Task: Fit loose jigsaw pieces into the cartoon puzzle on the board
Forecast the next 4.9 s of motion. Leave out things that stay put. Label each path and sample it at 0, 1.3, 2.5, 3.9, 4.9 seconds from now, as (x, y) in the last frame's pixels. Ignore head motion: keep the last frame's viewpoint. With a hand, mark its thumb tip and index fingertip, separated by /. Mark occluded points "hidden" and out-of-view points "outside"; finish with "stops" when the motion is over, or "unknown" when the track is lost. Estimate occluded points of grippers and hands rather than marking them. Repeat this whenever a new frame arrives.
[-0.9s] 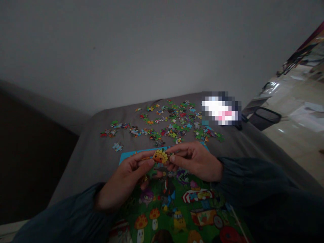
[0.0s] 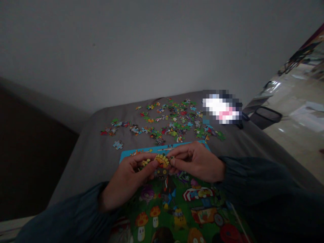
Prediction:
joined sunflower jigsaw pieces: (161, 161) (161, 159) (163, 160) (162, 158) (161, 155)
left hand: (161, 161)/(162, 159) (162, 160)/(161, 173) (163, 162)/(157, 177) (165, 164)/(162, 149) (158, 158)/(155, 146)
right hand: (168, 163)/(161, 162) (166, 161)/(163, 157) (169, 159)/(166, 160) (169, 158)/(170, 164) (170, 156)/(173, 162)

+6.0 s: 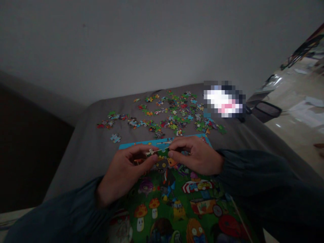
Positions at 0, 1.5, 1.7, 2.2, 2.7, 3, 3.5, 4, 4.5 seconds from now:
joined sunflower jigsaw pieces: (159, 153) (160, 156) (159, 155) (153, 148) (151, 147) (148, 145) (146, 137) (147, 143) (150, 147)
small yellow jigsaw piece: hidden hidden hidden (164, 185) (163, 184) (162, 181) (162, 180) (164, 180) (164, 173)
left hand: (160, 157)/(158, 152) (160, 154)/(158, 155) (159, 154)/(157, 152) (154, 146)/(152, 142) (149, 145)/(147, 138) (148, 143)/(144, 140) (147, 142)/(142, 137) (151, 146)/(145, 142) (155, 151)/(150, 147)
right hand: (170, 153)/(169, 159) (164, 165)/(163, 159) (165, 167)/(159, 142) (167, 189)/(153, 173) (165, 188)/(153, 180) (165, 184)/(149, 157) (167, 181)/(150, 141) (167, 181)/(146, 154) (167, 172)/(150, 158)

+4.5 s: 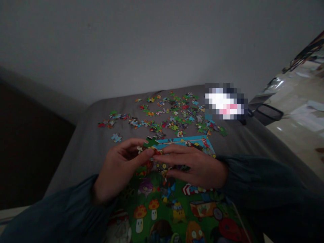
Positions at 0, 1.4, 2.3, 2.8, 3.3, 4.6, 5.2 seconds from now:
left hand: (156, 151)/(151, 148) (143, 141)/(142, 139) (144, 141)/(142, 139) (145, 141)/(141, 139) (144, 141)/(140, 139) (140, 141)/(137, 138) (146, 143)/(143, 141)
right hand: (168, 173)/(151, 159) (169, 177)/(149, 157) (169, 179)/(149, 156) (169, 178)/(148, 156) (170, 178)/(148, 156) (166, 179)/(160, 133) (164, 172)/(160, 170)

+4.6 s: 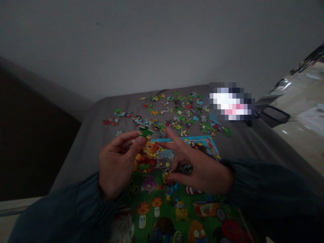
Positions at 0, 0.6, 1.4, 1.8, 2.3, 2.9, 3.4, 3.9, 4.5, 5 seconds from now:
joined sunflower jigsaw pieces: (149, 143) (156, 147) (163, 154) (163, 155) (165, 155) (166, 154) (167, 155) (167, 155) (166, 157) (166, 161)
small yellow jigsaw piece: (166, 177) (168, 173) (164, 170) hidden hidden hidden hidden hidden hidden hidden
left hand: (145, 138)/(142, 135) (150, 141)/(147, 139) (158, 145)/(156, 143) (158, 146)/(155, 144) (160, 151)/(157, 148) (162, 150)/(162, 152) (161, 154)/(163, 156) (164, 157)/(165, 156) (166, 161)/(167, 161) (164, 165)/(165, 162)
right hand: (170, 177)/(165, 131) (168, 170)/(164, 167) (164, 179)/(160, 166) (165, 173)/(162, 166) (165, 167)/(171, 175) (167, 166)/(172, 173) (165, 165)/(167, 169) (169, 165)/(169, 167) (170, 164)/(168, 166) (170, 166)/(167, 169)

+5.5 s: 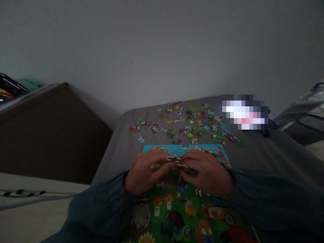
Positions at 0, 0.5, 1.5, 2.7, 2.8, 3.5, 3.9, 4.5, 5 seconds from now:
joined sunflower jigsaw pieces: (176, 162) (157, 179) outside outside outside outside outside outside outside
left hand: (174, 165)/(175, 163) (153, 181)/(157, 178) outside outside outside outside outside outside outside
right hand: (181, 168)/(178, 168) (180, 171)/(176, 166) (179, 173)/(175, 165) outside/(165, 238) outside/(164, 240) outside/(162, 230) outside/(156, 233) outside/(155, 232) outside/(158, 229)

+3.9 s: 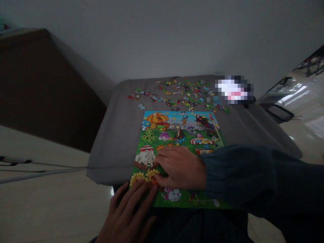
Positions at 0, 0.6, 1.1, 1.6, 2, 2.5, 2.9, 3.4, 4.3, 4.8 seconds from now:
left hand: (148, 208)/(157, 190) (151, 212)/(160, 193) (155, 216)/(155, 193) (150, 211)/(151, 190) (147, 204)/(152, 188) (140, 190)/(146, 173) (140, 187)/(147, 174) (138, 182)/(143, 178) (135, 192)/(146, 176) (198, 147)/(204, 144)
right hand: (156, 176)/(159, 166) (154, 176)/(158, 166) (157, 173)/(160, 164) (157, 175)/(158, 166) (157, 174)/(159, 165) (157, 174)/(158, 164) (157, 175)/(158, 164) (157, 174)/(159, 164) (166, 185)/(153, 171) (188, 112)/(178, 109)

